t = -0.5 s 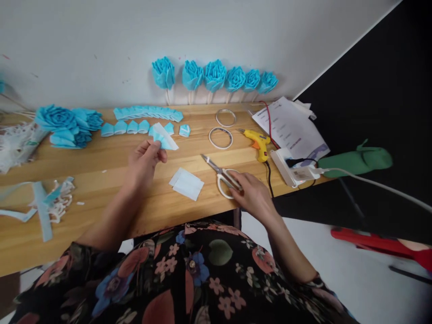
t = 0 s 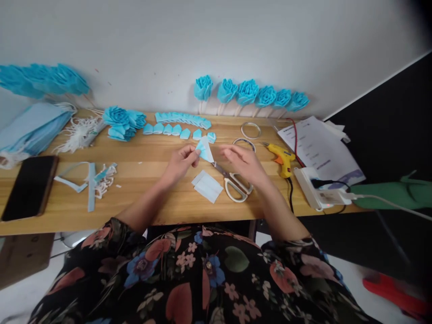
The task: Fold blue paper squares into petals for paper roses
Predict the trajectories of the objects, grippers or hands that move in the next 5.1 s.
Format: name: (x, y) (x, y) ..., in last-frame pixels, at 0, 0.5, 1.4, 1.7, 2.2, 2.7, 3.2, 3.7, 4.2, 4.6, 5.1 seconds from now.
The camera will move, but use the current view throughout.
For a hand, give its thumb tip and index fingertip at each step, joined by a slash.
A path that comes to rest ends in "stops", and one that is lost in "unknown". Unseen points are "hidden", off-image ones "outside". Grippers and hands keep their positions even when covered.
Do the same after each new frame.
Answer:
light blue paper square: (205, 149) (204, 148) (201, 149) (200, 146) (201, 148) (202, 148) (204, 154) (206, 151) (204, 151) (205, 159) (204, 158)
left hand: (203, 150)/(197, 160) (202, 150)/(198, 157) (202, 148)/(196, 157) (202, 148)/(196, 157) (204, 150)/(197, 158) (205, 154)/(199, 159) (205, 159)/(198, 163) (208, 160)/(202, 162) (207, 156)/(200, 160) (207, 160)/(200, 163) (206, 156)/(201, 161)
right hand: (225, 152)/(218, 150) (203, 150)/(210, 154) (207, 157)/(200, 157) (206, 154)/(204, 155) (205, 155)/(207, 148) (205, 155)/(201, 142) (204, 156)/(200, 148) (207, 151)/(203, 143) (205, 153)/(201, 146) (205, 154)/(205, 152) (210, 153)/(200, 153)

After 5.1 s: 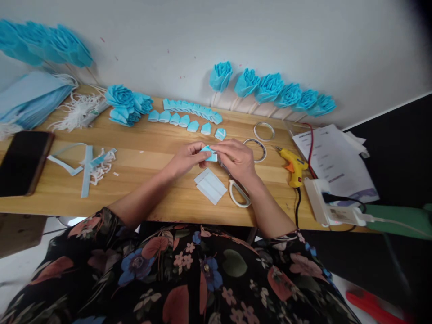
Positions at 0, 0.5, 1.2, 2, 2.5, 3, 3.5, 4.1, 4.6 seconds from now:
right hand: (219, 151)/(208, 150) (219, 151)/(207, 150) (215, 150)/(216, 156) (212, 151)/(217, 155) (222, 143)/(220, 148) (229, 161)/(225, 162) (226, 158)/(225, 164) (227, 159)/(227, 162) (217, 155)/(218, 157)

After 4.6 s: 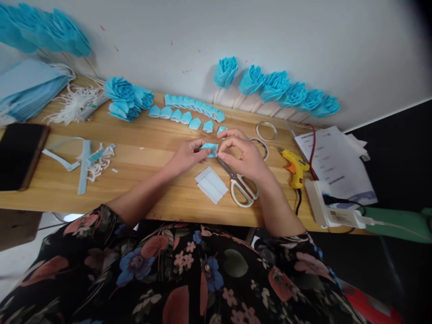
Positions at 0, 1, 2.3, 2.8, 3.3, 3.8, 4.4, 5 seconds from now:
left hand: (213, 151)/(207, 154) (216, 157)/(211, 158) (203, 149)/(195, 155) (214, 150)/(205, 157) (210, 145)/(203, 153) stops
right hand: (219, 153)/(221, 155) (216, 153)/(218, 152) (239, 155)/(235, 154) (223, 151)/(219, 142) (230, 163)/(224, 162) (226, 160)/(222, 163) (227, 159)/(224, 162) (221, 161)/(224, 162)

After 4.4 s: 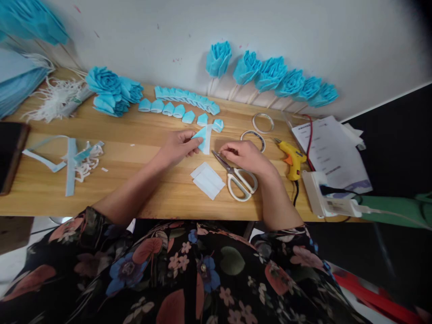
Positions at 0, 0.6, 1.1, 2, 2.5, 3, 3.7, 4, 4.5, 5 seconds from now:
light blue paper square: (204, 139) (204, 139) (204, 139) (246, 206) (244, 204) (237, 201) (213, 137) (212, 136) (214, 148) (211, 151)
left hand: (204, 139)/(198, 148) (203, 139)/(197, 148) (204, 140)/(198, 148) (240, 205)/(237, 207) (240, 204)/(235, 205) (236, 202)/(231, 205) (215, 139)/(207, 149) (213, 139)/(205, 148) (215, 145)/(207, 151) (218, 144)/(210, 150)
right hand: (223, 153)/(220, 157) (218, 155)/(220, 156) (225, 151)/(224, 155) (227, 144)/(225, 147) (229, 145)/(227, 147) (232, 143)/(230, 146) (226, 137)/(230, 108) (209, 139)/(214, 109) (216, 140)/(226, 107) (219, 143)/(221, 114)

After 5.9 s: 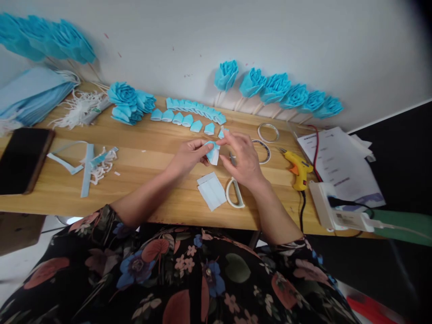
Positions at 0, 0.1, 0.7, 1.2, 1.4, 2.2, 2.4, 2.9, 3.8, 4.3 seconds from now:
left hand: (218, 143)/(213, 151) (216, 142)/(212, 150) (216, 143)/(213, 150) (218, 145)/(213, 152) (218, 146)/(214, 153) (218, 151)/(216, 151) (220, 153)/(217, 154) (215, 150)/(210, 155) (217, 151)/(211, 156) (219, 153)/(213, 158)
right hand: (222, 155)/(218, 131) (222, 156)/(216, 132) (216, 155)/(217, 130) (218, 151)/(227, 125) (218, 150)/(228, 124) (221, 149)/(229, 122) (218, 151)/(226, 124) (228, 147)/(224, 133) (219, 154)/(218, 156) (218, 152)/(218, 154)

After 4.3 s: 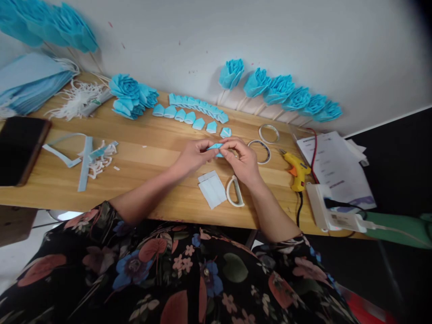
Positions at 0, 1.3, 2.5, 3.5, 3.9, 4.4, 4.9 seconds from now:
light blue paper square: (215, 148) (219, 150) (220, 148) (219, 151) (218, 153) (218, 151) (203, 152)
left hand: (222, 151)/(215, 156) (220, 154)/(215, 157) (220, 154)/(215, 157) (217, 147)/(213, 150) (218, 144)/(215, 150) (217, 145)/(211, 148) (203, 142)/(203, 144)
right hand: (221, 150)/(221, 152) (223, 151)/(222, 135) (223, 151)/(221, 133) (227, 147)/(220, 135) (223, 149)/(221, 136) (232, 144)/(229, 130) (236, 187)/(240, 177)

